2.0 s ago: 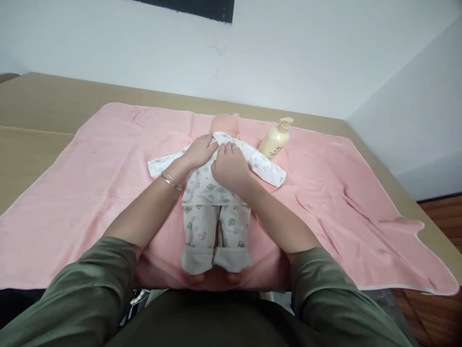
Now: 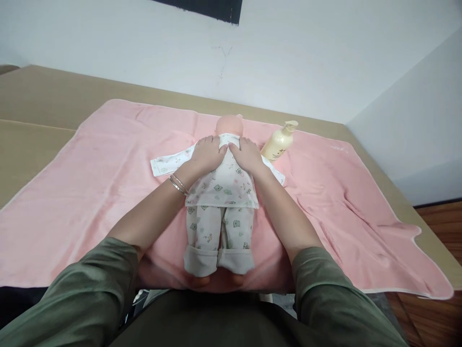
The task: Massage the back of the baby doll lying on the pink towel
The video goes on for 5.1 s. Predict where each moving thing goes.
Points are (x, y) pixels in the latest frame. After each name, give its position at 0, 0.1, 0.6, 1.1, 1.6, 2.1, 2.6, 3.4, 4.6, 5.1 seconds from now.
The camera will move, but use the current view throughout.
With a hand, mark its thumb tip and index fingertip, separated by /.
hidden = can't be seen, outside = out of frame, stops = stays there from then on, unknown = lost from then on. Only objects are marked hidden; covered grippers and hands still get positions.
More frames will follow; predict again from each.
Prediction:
left hand: (224, 144)/(219, 142) (228, 151)/(225, 141) (217, 143)/(215, 144) (216, 140)/(217, 145) (218, 145)/(217, 145) (219, 140)/(219, 141) (217, 139)/(218, 140) (223, 114)/(228, 127) (237, 98)/(276, 117) (217, 99)/(254, 108)
right hand: (230, 141)/(236, 140) (231, 141)/(236, 139) (223, 147)/(228, 134) (219, 156)/(218, 139) (231, 144)/(238, 135) (224, 148)/(223, 128) (223, 149)/(222, 138) (228, 141)/(236, 132) (247, 118)/(257, 97) (229, 135)/(223, 97)

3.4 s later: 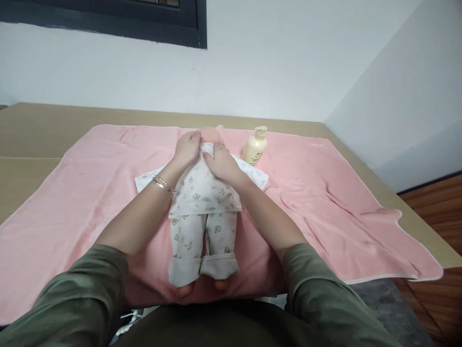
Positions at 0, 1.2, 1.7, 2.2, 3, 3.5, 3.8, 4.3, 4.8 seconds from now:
left hand: (197, 128)/(205, 139) (199, 114)/(240, 126) (168, 118)/(212, 120) (162, 122)/(210, 125) (192, 151)/(198, 148) (190, 152)/(189, 157) (198, 152)/(199, 147) (197, 154)/(193, 153) (197, 149)/(198, 149)
right hand: (205, 152)/(214, 143) (213, 129)/(223, 110) (182, 147)/(180, 115) (175, 157)/(171, 126) (196, 166)/(195, 152) (198, 163)/(204, 149) (208, 153)/(212, 141) (207, 153)/(215, 146) (203, 161)/(214, 151)

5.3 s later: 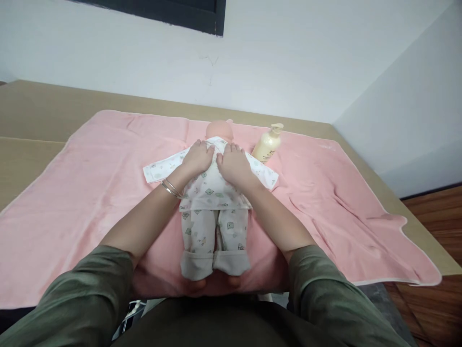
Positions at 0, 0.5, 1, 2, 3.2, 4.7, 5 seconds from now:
left hand: (211, 145)/(207, 146) (218, 154)/(209, 146) unknown

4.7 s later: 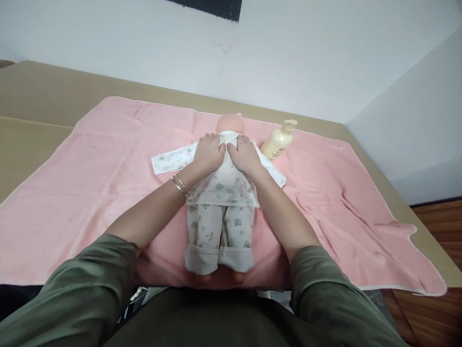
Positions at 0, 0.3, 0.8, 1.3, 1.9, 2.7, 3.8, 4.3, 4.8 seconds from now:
left hand: (222, 143)/(220, 139) (221, 143)/(218, 139) (222, 142)/(219, 145) (223, 142)/(218, 144) (222, 142)/(219, 140) (223, 141)/(220, 141) (214, 114)/(212, 105) (215, 115)/(208, 101) (210, 118)/(194, 88)
right hand: (230, 142)/(238, 135) (228, 143)/(238, 134) (227, 146)/(236, 144) (226, 148)/(233, 143) (226, 149)/(234, 139) (228, 150)/(235, 144) (221, 148)/(223, 133) (217, 151)/(220, 136) (228, 141)/(223, 121)

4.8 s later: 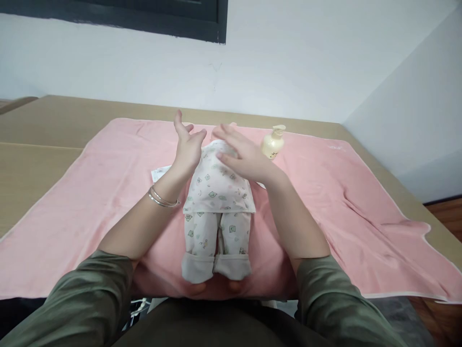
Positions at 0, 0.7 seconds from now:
left hand: (201, 130)/(184, 105) (247, 100)/(261, 107)
right hand: (216, 150)/(211, 132) (267, 117)/(276, 101)

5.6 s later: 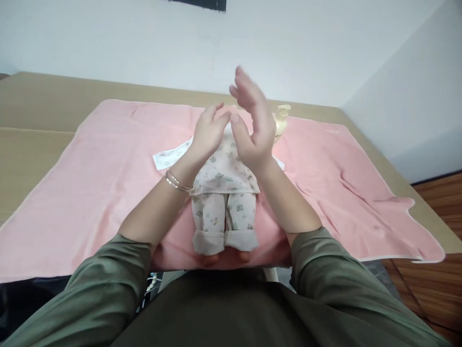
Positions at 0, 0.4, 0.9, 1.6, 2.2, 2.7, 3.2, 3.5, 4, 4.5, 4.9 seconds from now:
left hand: (225, 111)/(228, 104) (211, 130)/(217, 131) (209, 129)/(215, 132) (209, 129)/(215, 131) (220, 136)/(216, 130) (227, 145)/(221, 132) (217, 129)/(216, 130) (228, 144)/(226, 132) (215, 128)/(215, 132) (215, 128)/(214, 129) (217, 131)/(219, 133)
right hand: (236, 108)/(222, 76) (220, 138)/(213, 128) (218, 141)/(214, 127) (225, 134)/(228, 124) (226, 132)/(233, 124) (230, 128)/(233, 128) (223, 142)/(224, 133) (232, 129)/(232, 130) (224, 137)/(229, 131) (225, 130)/(232, 138) (226, 130)/(233, 132)

